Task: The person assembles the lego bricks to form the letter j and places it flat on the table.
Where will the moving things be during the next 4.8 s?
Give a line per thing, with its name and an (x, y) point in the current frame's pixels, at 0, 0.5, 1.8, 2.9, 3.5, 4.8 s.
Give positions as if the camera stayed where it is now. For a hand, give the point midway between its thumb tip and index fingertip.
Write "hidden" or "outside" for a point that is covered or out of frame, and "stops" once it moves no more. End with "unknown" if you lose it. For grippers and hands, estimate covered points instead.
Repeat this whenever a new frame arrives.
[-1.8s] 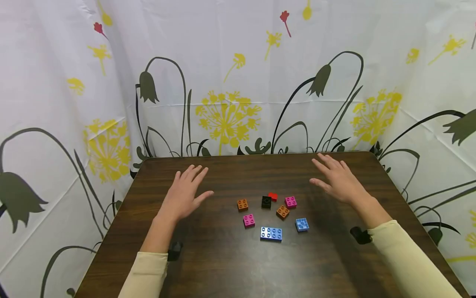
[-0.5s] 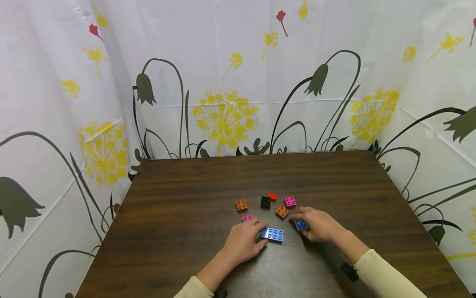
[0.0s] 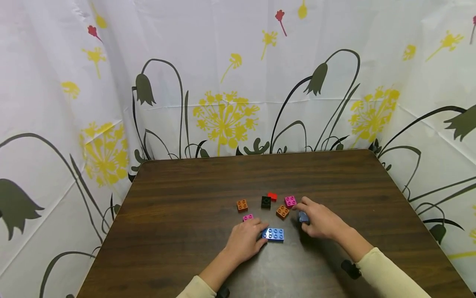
small light blue square brick: (303, 218) (294, 217) (284, 231) stops
pink square brick: (248, 219) (248, 219) (248, 219) (248, 219) (249, 220) (261, 229)
left hand: (259, 232) (259, 232) (259, 232) (241, 220) (243, 218) (256, 227)
right hand: (287, 217) (283, 220) (273, 234) stops

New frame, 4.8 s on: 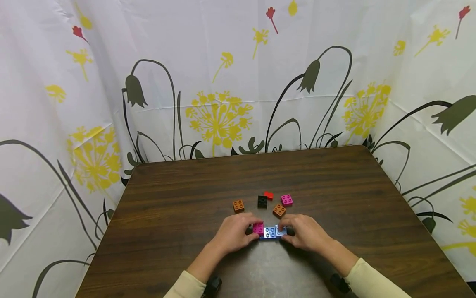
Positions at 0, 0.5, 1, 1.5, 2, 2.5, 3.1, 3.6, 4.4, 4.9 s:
right hand: (270, 234) (270, 234) (271, 233) (271, 233) (271, 234) (270, 232) (282, 202) (276, 200) (280, 201) (277, 208)

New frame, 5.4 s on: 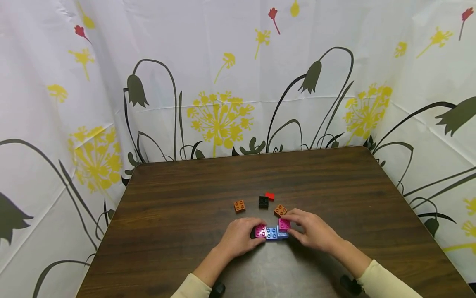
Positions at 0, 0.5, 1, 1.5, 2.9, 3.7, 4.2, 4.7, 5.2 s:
orange square brick: (280, 211) (280, 211) (280, 211) (280, 211) (280, 211) (281, 211) (282, 205) (285, 217) (284, 225)
right hand: (274, 224) (272, 229) (272, 229) (272, 229) (272, 209) (272, 210) (273, 206) (275, 218) (274, 226)

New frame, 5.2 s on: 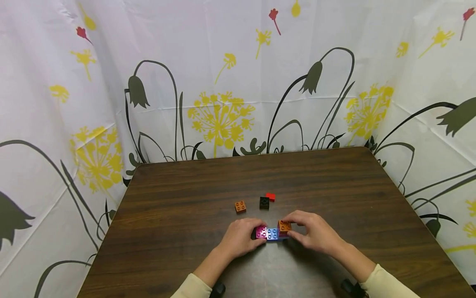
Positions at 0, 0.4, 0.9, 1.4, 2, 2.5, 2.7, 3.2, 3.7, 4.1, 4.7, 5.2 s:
black square brick: (264, 203) (264, 203) (264, 203) (264, 203) (264, 203) (264, 203) (264, 203) (264, 203) (264, 203) (268, 208) (273, 204) (284, 201)
right hand: (275, 227) (274, 227) (274, 227) (274, 227) (274, 227) (273, 227) (271, 220) (263, 204) (257, 205) (259, 209) (263, 203) (273, 200)

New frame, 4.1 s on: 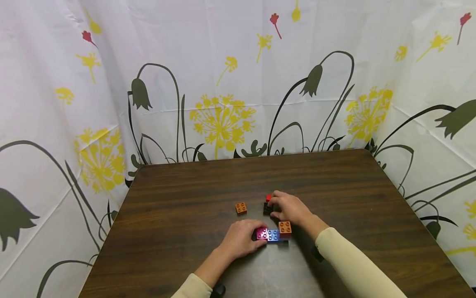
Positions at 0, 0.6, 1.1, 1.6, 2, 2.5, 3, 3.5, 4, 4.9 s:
black square brick: (269, 209) (274, 205) (284, 202) (294, 207) (292, 214) (287, 222) stops
right hand: (260, 210) (264, 204) (273, 201) (281, 205) (278, 212) (275, 221) (272, 225) stops

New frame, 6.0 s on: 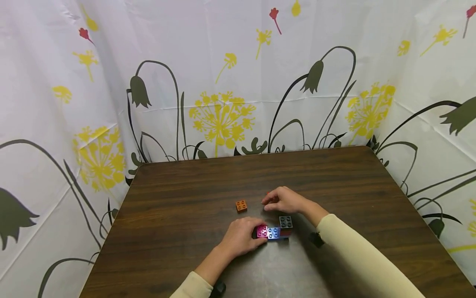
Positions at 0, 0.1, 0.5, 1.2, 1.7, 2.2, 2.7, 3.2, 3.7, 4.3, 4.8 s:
orange square brick: (241, 205) (241, 205) (241, 205) (261, 207) (267, 205) (278, 198) (286, 210) (285, 218) stops
right hand: (253, 206) (248, 206) (236, 207) (254, 209) (260, 207) (268, 200) (276, 211) (277, 222) stops

